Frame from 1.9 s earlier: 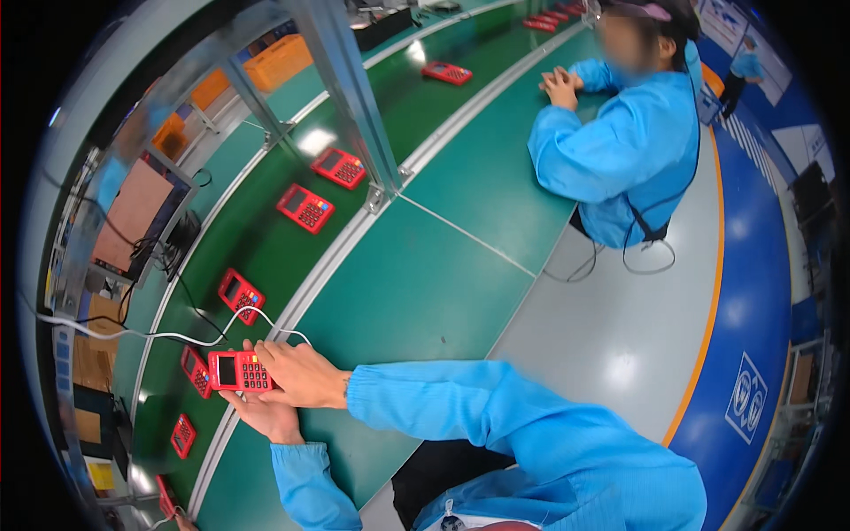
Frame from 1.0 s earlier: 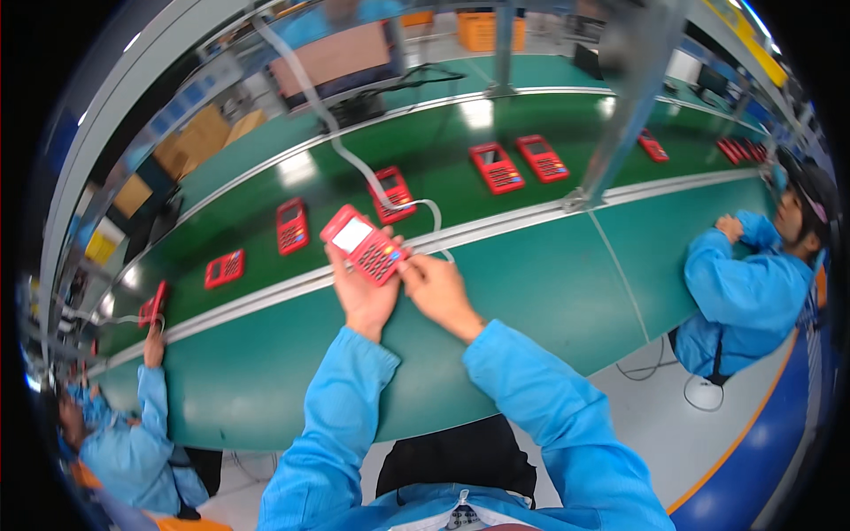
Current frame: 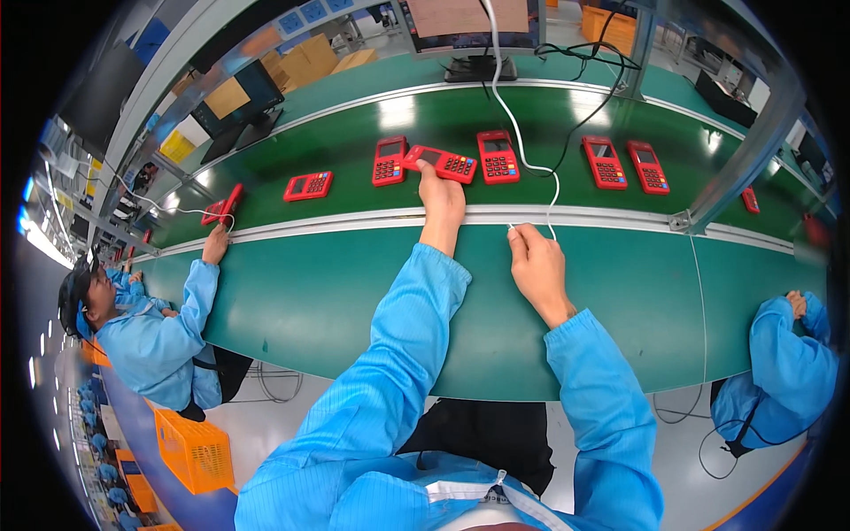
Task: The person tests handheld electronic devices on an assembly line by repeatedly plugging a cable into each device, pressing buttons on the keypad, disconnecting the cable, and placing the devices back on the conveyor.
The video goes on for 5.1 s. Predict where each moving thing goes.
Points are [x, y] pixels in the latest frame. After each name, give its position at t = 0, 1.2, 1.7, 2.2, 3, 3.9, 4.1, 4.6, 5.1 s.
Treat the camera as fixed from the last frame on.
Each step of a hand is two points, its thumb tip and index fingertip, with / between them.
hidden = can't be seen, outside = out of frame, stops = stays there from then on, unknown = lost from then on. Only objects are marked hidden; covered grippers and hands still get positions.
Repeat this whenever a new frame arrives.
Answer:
red handheld payment terminal: [440, 163] [419, 167] stops
red handheld payment terminal: [604, 163] [510, 196] [518, 191] [516, 192] [508, 189] [513, 191] [517, 192] [526, 189] [533, 184]
white charging cable: [523, 159] [533, 141] [552, 141] [541, 151] [548, 157] [546, 157] [547, 157] [554, 158] [556, 159]
left hand: [413, 159]/[430, 145] [467, 192]/[512, 178] [471, 186]/[517, 172] [475, 183]/[526, 182] [479, 177]/[517, 167] [485, 178]/[524, 172] [488, 178]/[528, 171] [492, 182]/[533, 168] [510, 180]/[550, 173]
right hand: [512, 233]/[513, 238] [523, 220]/[538, 209] [544, 219]/[534, 232] [544, 229]/[535, 233] [542, 225]/[542, 226] [542, 228]/[547, 229] [543, 229]/[549, 232] [550, 227]/[553, 229] [558, 221]/[557, 222]

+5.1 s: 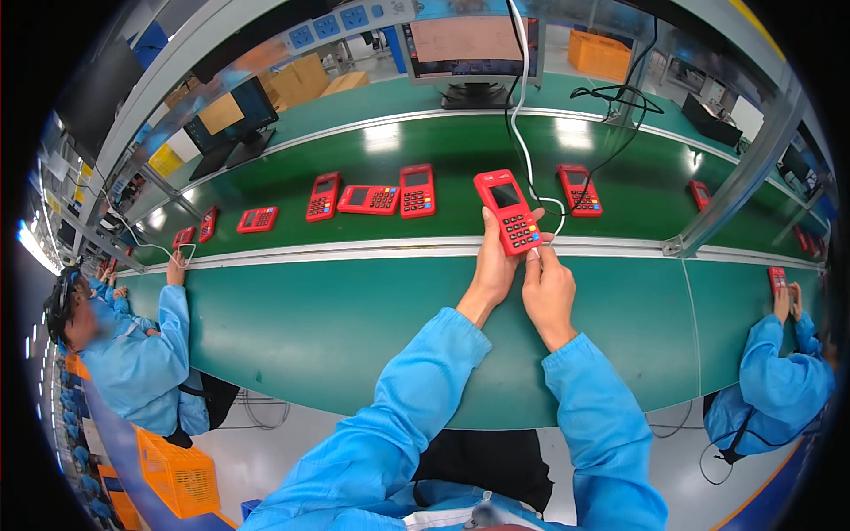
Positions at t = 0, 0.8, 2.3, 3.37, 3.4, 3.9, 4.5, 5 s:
red handheld payment terminal: [507, 211] [486, 205] [498, 208] [455, 197] stops
white charging cable: [531, 185] [513, 182] [524, 182] [507, 183] [506, 182] [509, 183] [552, 174] [555, 178]
left hand: [481, 209]/[525, 199] [452, 203]/[495, 194] [467, 206]/[513, 201] [443, 192]/[488, 182] [446, 192]/[492, 185] [469, 183]/[503, 187] [514, 205]/[523, 197] [537, 239]/[540, 231]
right hand: [533, 251]/[533, 252] [506, 264]/[511, 263] [518, 244]/[512, 260] [482, 288]/[489, 290] [482, 288]/[489, 291] [486, 287]/[495, 289] [544, 246]/[548, 247] [549, 246]/[550, 243]

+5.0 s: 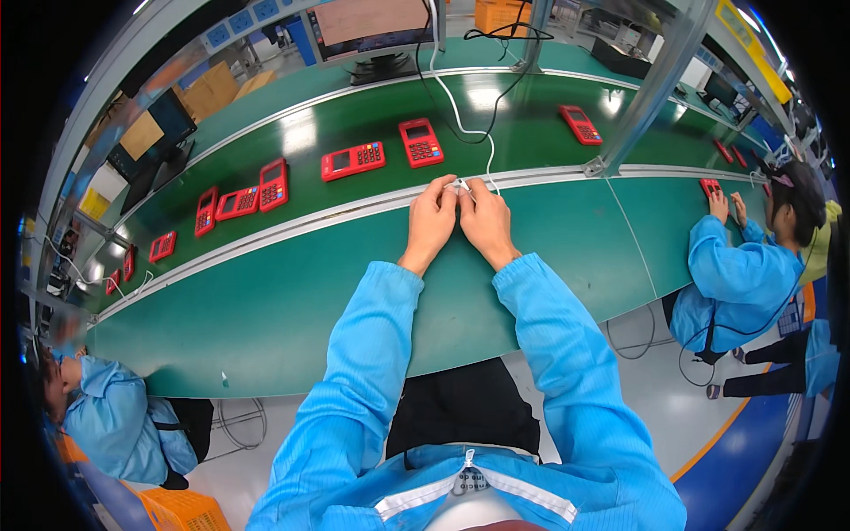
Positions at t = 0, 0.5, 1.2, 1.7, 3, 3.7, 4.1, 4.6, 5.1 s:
left hand: [451, 187]/[453, 180] [459, 185]/[462, 183] [459, 189]/[462, 184] [458, 186]/[459, 175] [463, 187]/[463, 176] stops

